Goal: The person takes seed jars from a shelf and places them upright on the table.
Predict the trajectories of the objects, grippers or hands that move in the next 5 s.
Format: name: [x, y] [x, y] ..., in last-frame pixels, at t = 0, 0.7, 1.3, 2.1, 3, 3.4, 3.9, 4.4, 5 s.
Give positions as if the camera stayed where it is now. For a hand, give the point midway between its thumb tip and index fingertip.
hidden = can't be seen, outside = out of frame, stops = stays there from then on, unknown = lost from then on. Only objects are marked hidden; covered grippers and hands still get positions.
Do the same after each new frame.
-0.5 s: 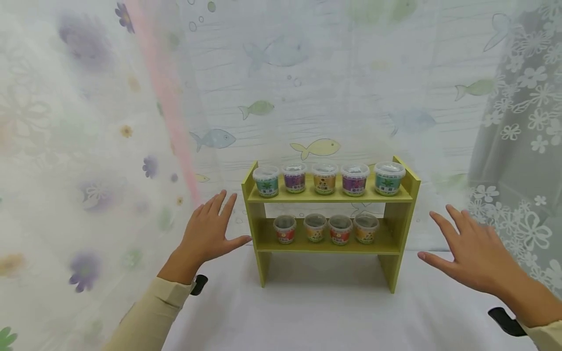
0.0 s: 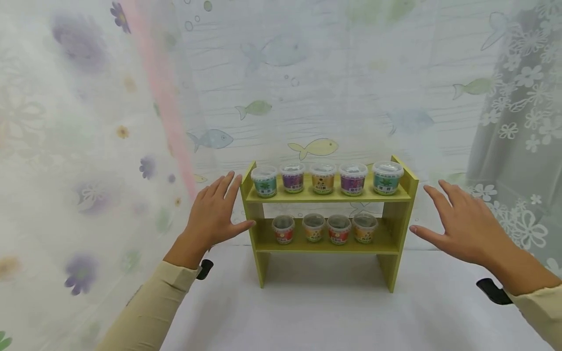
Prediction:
seed jar with teal label: [387, 178] [387, 178] [387, 178] [387, 178] [387, 181] [385, 187] [372, 202] [339, 234] [310, 264]
left hand: [245, 200] [253, 197] stops
right hand: [416, 209] [397, 181] [387, 173] [382, 169] [383, 173] [382, 178] [369, 194] [337, 229] [306, 259]

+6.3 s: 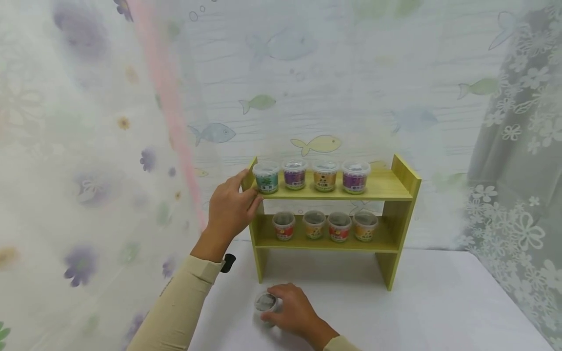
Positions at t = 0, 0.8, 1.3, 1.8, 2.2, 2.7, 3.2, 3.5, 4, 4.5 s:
right hand: [262, 303] [265, 305] [273, 289] [285, 267] [297, 245] [311, 219] [333, 188] [345, 169] [355, 161] [351, 166]

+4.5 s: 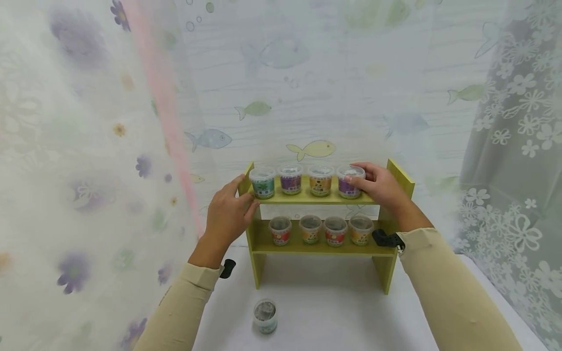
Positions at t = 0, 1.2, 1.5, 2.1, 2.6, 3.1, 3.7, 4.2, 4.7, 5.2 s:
seed jar with purple label: [350, 181] [352, 184] [352, 184] [350, 190] [344, 204] [328, 230] [320, 262] [307, 288] [301, 301] [298, 309]
right hand: [346, 170] [347, 175] [347, 175] [346, 182] [339, 197] [325, 225] [314, 259] [303, 284] [297, 297] [293, 305]

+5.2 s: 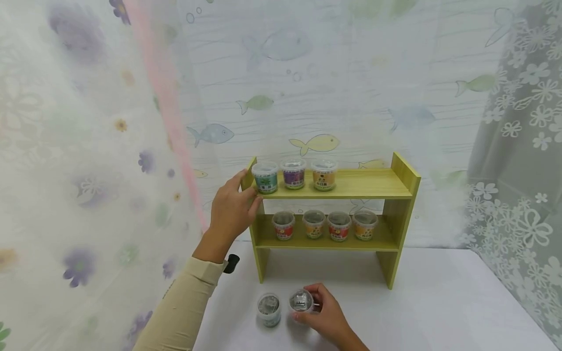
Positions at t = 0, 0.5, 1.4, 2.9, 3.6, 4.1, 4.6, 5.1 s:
right hand: [297, 301] [290, 306] [290, 308] [296, 258] [297, 233] [304, 207] [321, 172] [324, 160]

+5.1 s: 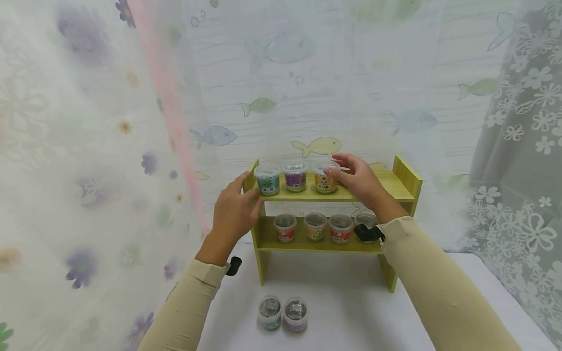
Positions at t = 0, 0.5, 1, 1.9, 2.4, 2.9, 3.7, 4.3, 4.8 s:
seed jar with orange label: [326, 177] [326, 177] [326, 178] [327, 179] [326, 182] [328, 185] [333, 193] [333, 209] [328, 233]
right hand: [326, 162] [325, 166] [325, 166] [324, 166] [322, 170] [325, 173] [332, 183] [331, 199] [327, 227]

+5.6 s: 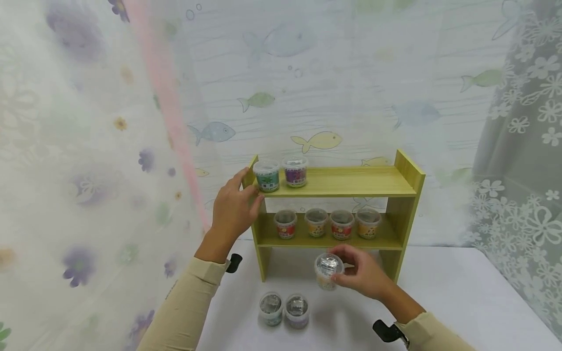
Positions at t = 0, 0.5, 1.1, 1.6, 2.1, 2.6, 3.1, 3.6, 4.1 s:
seed jar with orange label: [328, 270] [328, 295] [327, 305] [324, 308] stops
right hand: [327, 265] [325, 289] [324, 300] [320, 303] [320, 304] [319, 289] [314, 269] [312, 239] [309, 207]

